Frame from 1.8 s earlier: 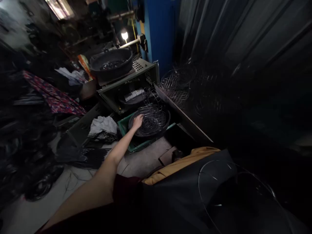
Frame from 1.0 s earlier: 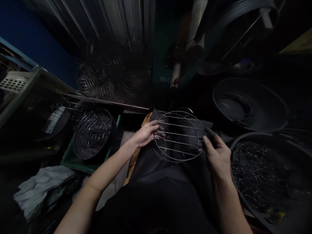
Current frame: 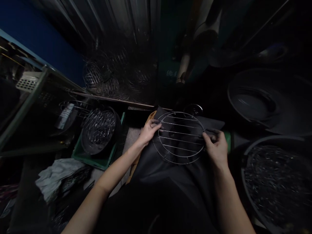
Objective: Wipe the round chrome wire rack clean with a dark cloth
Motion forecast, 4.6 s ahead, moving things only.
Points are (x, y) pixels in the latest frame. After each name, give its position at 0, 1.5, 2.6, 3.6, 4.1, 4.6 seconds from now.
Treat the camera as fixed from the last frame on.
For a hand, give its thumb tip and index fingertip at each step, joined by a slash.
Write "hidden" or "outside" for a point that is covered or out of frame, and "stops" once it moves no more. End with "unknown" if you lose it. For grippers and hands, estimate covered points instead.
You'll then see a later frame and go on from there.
round chrome wire rack: (181, 135) (184, 137) (182, 136) (182, 136) (179, 126) (173, 116)
wire ring with short prongs: (178, 140) (182, 137) (180, 138) (180, 137) (179, 124) (174, 115)
left hand: (162, 124)/(158, 122) (163, 125)/(163, 129) (162, 125)/(164, 123) (162, 124)/(162, 122) (155, 117)/(156, 114) (148, 110)/(149, 107)
right hand: (203, 132)/(207, 130) (201, 143)/(202, 148) unknown

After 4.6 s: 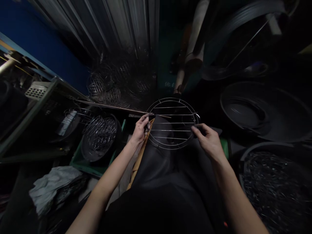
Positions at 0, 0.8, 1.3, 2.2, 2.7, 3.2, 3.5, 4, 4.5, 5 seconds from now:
round chrome wire rack: (172, 124) (175, 128) (173, 124) (171, 126) (176, 126) (182, 123) (182, 126) (189, 116) (193, 114) (193, 113)
wire ring with short prongs: (173, 123) (175, 128) (173, 124) (171, 125) (175, 124) (181, 121) (181, 124) (186, 120) (190, 118) (191, 117)
left hand: (149, 118)/(150, 115) (153, 121)/(154, 118) (151, 116)/(153, 113) (149, 119)/(150, 117) (153, 119)/(155, 116) (160, 117)/(162, 114) (161, 114)/(163, 112) (165, 104)/(166, 103) (167, 104)/(169, 102) (169, 102)/(170, 102)
right hand: (191, 127)/(191, 129) (194, 134)/(195, 136) (192, 128)/(195, 131) (192, 130)/(192, 133) (197, 134)/(198, 137) (204, 134)/(204, 137) (205, 134)/(204, 137) (213, 120)/(212, 123) (217, 116)/(218, 119) (217, 116)/(217, 119)

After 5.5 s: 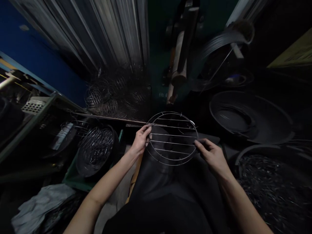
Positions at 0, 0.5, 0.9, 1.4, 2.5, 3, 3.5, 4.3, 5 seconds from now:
round chrome wire rack: (173, 136) (152, 127) (152, 124) (152, 123) (154, 134) (160, 153) (158, 156) (159, 150) (171, 151)
wire ring with short prongs: (171, 139) (150, 131) (151, 128) (151, 127) (152, 136) (158, 155) (157, 155) (157, 149) (170, 150)
left hand: (153, 126)/(153, 125) (131, 126)/(131, 124) (131, 123)/(131, 122) (131, 120)/(132, 119) (136, 140)/(136, 137) (128, 145)/(132, 141) (155, 134)/(157, 130) (151, 128)/(152, 125) (160, 127)/(162, 123)
right hand: (194, 141)/(194, 144) (171, 124)/(177, 127) (170, 121)/(175, 124) (171, 122)/(173, 122) (170, 141)/(171, 143) (171, 142)/(177, 143) (169, 145)/(173, 144) (168, 135)/(170, 134) (180, 135)/(179, 134)

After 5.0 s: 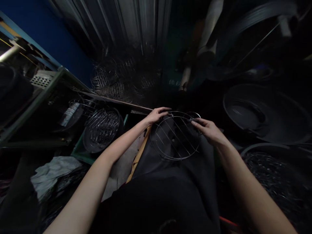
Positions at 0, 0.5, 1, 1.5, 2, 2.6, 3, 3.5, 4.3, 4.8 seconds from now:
round chrome wire rack: (177, 136) (179, 136) (179, 138) (179, 137) (179, 138) (179, 137) (177, 134) (179, 116) (173, 107) (172, 106)
wire ring with short prongs: (177, 136) (178, 135) (179, 136) (179, 136) (179, 135) (179, 135) (177, 132) (178, 116) (172, 111) (170, 111)
left hand: (170, 112)/(172, 109) (170, 119)/(167, 113) (170, 121)/(167, 120) (170, 121)/(166, 120) (171, 122)/(168, 121) (169, 122)/(165, 118) (165, 118)/(163, 111) (167, 98)/(162, 93) (167, 86)/(164, 81) (167, 85)/(166, 79)
right hand: (191, 122)/(189, 121) (192, 123)/(190, 122) (192, 122)/(191, 122) (192, 123)/(192, 121) (192, 125)/(192, 121) (191, 124)/(190, 120) (190, 116)/(188, 113) (191, 97)/(190, 93) (188, 90)/(191, 87) (188, 90)/(191, 88)

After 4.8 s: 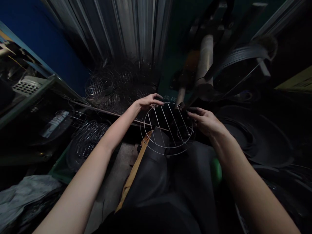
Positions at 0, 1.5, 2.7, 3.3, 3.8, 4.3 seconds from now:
round chrome wire rack: (169, 126) (165, 123) (181, 162) stops
wire ring with short prongs: (167, 131) (165, 129) (182, 159) (179, 159) (176, 158) (177, 164)
left hand: (164, 105)/(163, 99) (164, 102)/(162, 96) (164, 140)/(164, 136) (161, 140)/(161, 137) (160, 149)/(160, 136) (155, 145)/(156, 137)
right hand: (185, 113)/(188, 110) (197, 126)/(192, 123) (212, 162)/(209, 156) (207, 163)/(204, 160) (200, 164)/(200, 160) unknown

